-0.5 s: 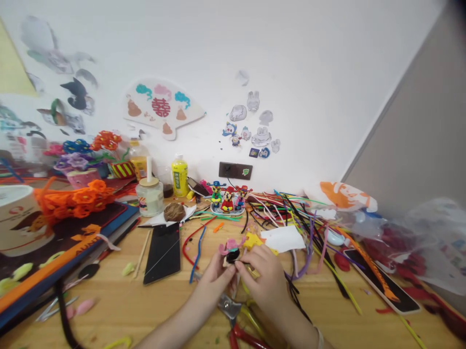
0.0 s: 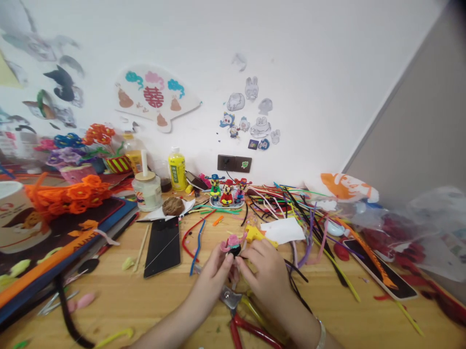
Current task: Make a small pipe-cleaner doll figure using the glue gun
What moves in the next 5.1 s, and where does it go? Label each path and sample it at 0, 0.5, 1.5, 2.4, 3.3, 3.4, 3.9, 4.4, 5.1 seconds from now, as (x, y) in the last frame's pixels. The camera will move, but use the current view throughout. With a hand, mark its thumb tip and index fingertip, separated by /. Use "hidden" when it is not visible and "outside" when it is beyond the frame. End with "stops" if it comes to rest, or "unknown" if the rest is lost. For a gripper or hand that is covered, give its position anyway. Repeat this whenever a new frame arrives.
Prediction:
small pipe-cleaner doll with pink hat: (234, 247) (233, 249) (237, 251) (209, 229) stops
long black pipe cleaner: (258, 235) (252, 254) hidden (236, 254) (227, 222) (225, 221) (226, 218) (235, 240) (243, 239)
scissors with red and yellow handles: (237, 308) (237, 308) (237, 308) (237, 308) (237, 292) (242, 292) (244, 292) (240, 280) (240, 268)
left hand: (237, 255)/(236, 251) (234, 252)/(239, 253) (234, 256)/(238, 251) (236, 263)/(238, 263) (194, 230)/(198, 234) (188, 229)/(193, 230) (188, 231)/(193, 227) (202, 241)/(206, 242) (213, 243)/(217, 245)
right hand: (239, 259)/(239, 264) (243, 256)/(240, 253) (245, 257)/(241, 266) (244, 254)/(240, 261) (249, 323)/(240, 293) (245, 321)/(243, 294) (244, 322)/(242, 298) (231, 293)/(232, 280) (230, 270)/(238, 278)

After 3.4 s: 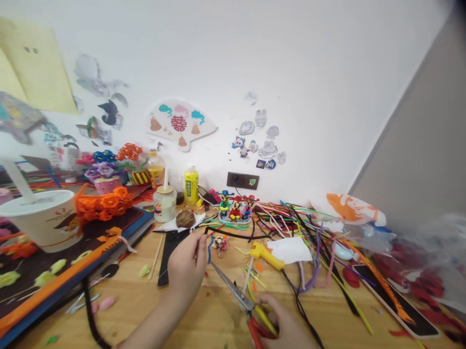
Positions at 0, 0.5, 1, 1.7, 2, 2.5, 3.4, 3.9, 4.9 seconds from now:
small pipe-cleaner doll with pink hat: (219, 243) (219, 243) (219, 243) (219, 243) (219, 243) (223, 242) (232, 243) (230, 251) (225, 252)
long black pipe cleaner: (234, 236) (235, 233) (243, 255) (250, 256) (281, 241) stops
scissors with red and yellow handles: (250, 308) (253, 306) (250, 291) (249, 281) (251, 290) (239, 310) (243, 310) stops
yellow hot glue gun: (265, 253) (265, 253) (265, 253) (265, 253) (265, 253) (265, 253) (261, 250) (268, 234) (262, 259)
left hand: (205, 240)/(208, 241) (205, 242)/(208, 239) (216, 252)/(219, 253) (224, 255)/(227, 258) (212, 243)/(213, 251) (216, 244)/(220, 244) (234, 247)/(227, 238) (232, 256)/(217, 248) (227, 246)/(212, 252)
right hand: (253, 340)/(251, 312) (253, 337)/(250, 314) (242, 304)/(242, 293) (240, 282)/(246, 292) (247, 297)/(251, 296) (250, 335)/(245, 307) (276, 252)/(272, 243) (273, 244)/(273, 226) (257, 263)/(252, 264)

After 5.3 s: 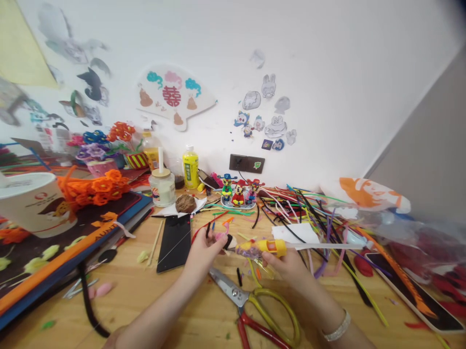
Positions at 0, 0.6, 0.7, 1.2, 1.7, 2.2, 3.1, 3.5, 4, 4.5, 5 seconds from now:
small pipe-cleaner doll with pink hat: (226, 240) (227, 241) (227, 241) (227, 241) (227, 241) (227, 242) (227, 243) (227, 243) (241, 265) (246, 275) (239, 260)
short black pipe-cleaner piece: (208, 231) (208, 230) (208, 230) (208, 230) (209, 230) (209, 231) (209, 230) (209, 230) (229, 242) (244, 261) (252, 258)
yellow hot glue gun: (267, 247) (267, 246) (268, 246) (268, 246) (269, 245) (270, 244) (272, 241) (273, 240) (267, 245) (291, 256) (291, 256)
left hand: (230, 234)/(214, 238) (229, 234)/(214, 238) (229, 234)/(214, 239) (229, 235)/(214, 239) (229, 235)/(213, 240) (230, 236)/(213, 240) (229, 237)/(213, 240) (228, 237)/(213, 240) (245, 261)/(229, 256) (244, 281)/(247, 277) (243, 250)/(237, 246)
right hand: (262, 253)/(258, 255) (262, 251)/(258, 255) (263, 251)/(259, 256) (263, 249)/(258, 253) (264, 248)/(259, 252) (265, 247)/(262, 254) (267, 245)/(268, 258) (268, 243)/(269, 255) (277, 244)/(272, 234) (249, 256)/(250, 261) (260, 250)/(261, 258)

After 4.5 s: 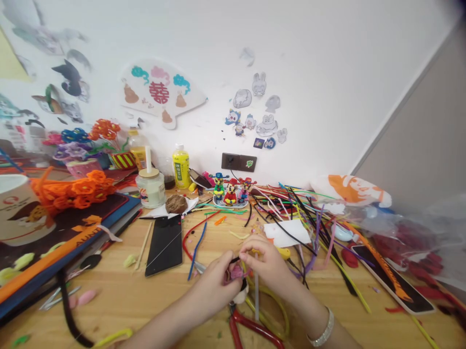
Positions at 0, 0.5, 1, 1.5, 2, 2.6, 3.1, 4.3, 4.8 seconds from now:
small pipe-cleaner doll with pink hat: (237, 274) (230, 260) (231, 258) (236, 257) (238, 260) (233, 254) stops
left hand: (235, 280)/(238, 276) (234, 249)/(228, 245) (236, 251)/(235, 251) (241, 265)/(239, 251) (243, 275)/(242, 253) (239, 266)/(236, 247) (237, 261)/(235, 246) stops
right hand: (240, 255)/(241, 260) (250, 249)/(252, 256) (244, 259)/(242, 264) (248, 253)/(246, 258) (249, 252)/(248, 257) (249, 252)/(243, 250) (242, 257)/(239, 249) stops

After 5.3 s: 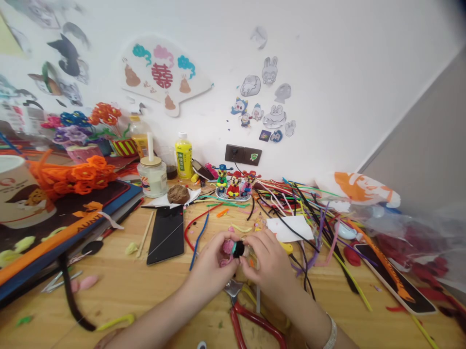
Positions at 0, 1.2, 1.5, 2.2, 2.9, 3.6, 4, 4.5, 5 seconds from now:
small pipe-cleaner doll with pink hat: (236, 249) (235, 246) (235, 246) (237, 249) (236, 242) (228, 236) (217, 231) (201, 219) (214, 223)
short black pipe-cleaner piece: (252, 208) (252, 208) (252, 208) (252, 208) (252, 208) (252, 208) (252, 208) (251, 208) (249, 217)
left hand: (237, 259)/(239, 242) (235, 258)/(238, 240) (234, 259)/(240, 241) (233, 265)/(242, 243) (239, 260)/(239, 232) (242, 247)/(236, 242) (233, 238)/(228, 229) (221, 225)/(211, 227) (225, 231)/(224, 223)
right hand: (246, 255)/(243, 248) (245, 250)/(242, 243) (245, 252)/(243, 244) (246, 256)/(243, 248) (248, 238)/(241, 237) (245, 239)/(244, 239) (255, 244)/(250, 244) (252, 214)/(245, 214) (239, 199)/(236, 199)

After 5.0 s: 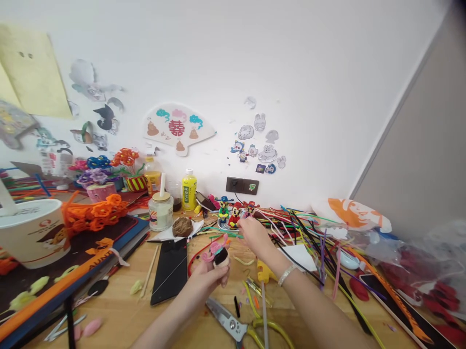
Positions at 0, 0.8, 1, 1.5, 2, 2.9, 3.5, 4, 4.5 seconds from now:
small pipe-cleaner doll with pink hat: (220, 255) (232, 268) (234, 268) (237, 268) (236, 268) (241, 276) (241, 270) (228, 263) (224, 268)
short black pipe-cleaner piece: (251, 249) (245, 275) (246, 274) (249, 274) (248, 277) (257, 274) (255, 273) (248, 270) (248, 271)
left hand: (230, 263)/(229, 256) (244, 282)/(241, 261) (245, 281)/(243, 265) (248, 279)/(245, 280) (247, 280)/(245, 286) (248, 290)/(250, 306) (254, 282)/(249, 273) (241, 270)/(236, 258) (243, 276)/(231, 261)
right hand: (242, 229)/(239, 230) (241, 277)/(241, 283) (243, 276)/(244, 281) (245, 275)/(246, 281) (245, 279)/(245, 285) (252, 279)/(249, 279) (255, 273)/(254, 281) (258, 266)/(257, 271) (251, 271)/(250, 276)

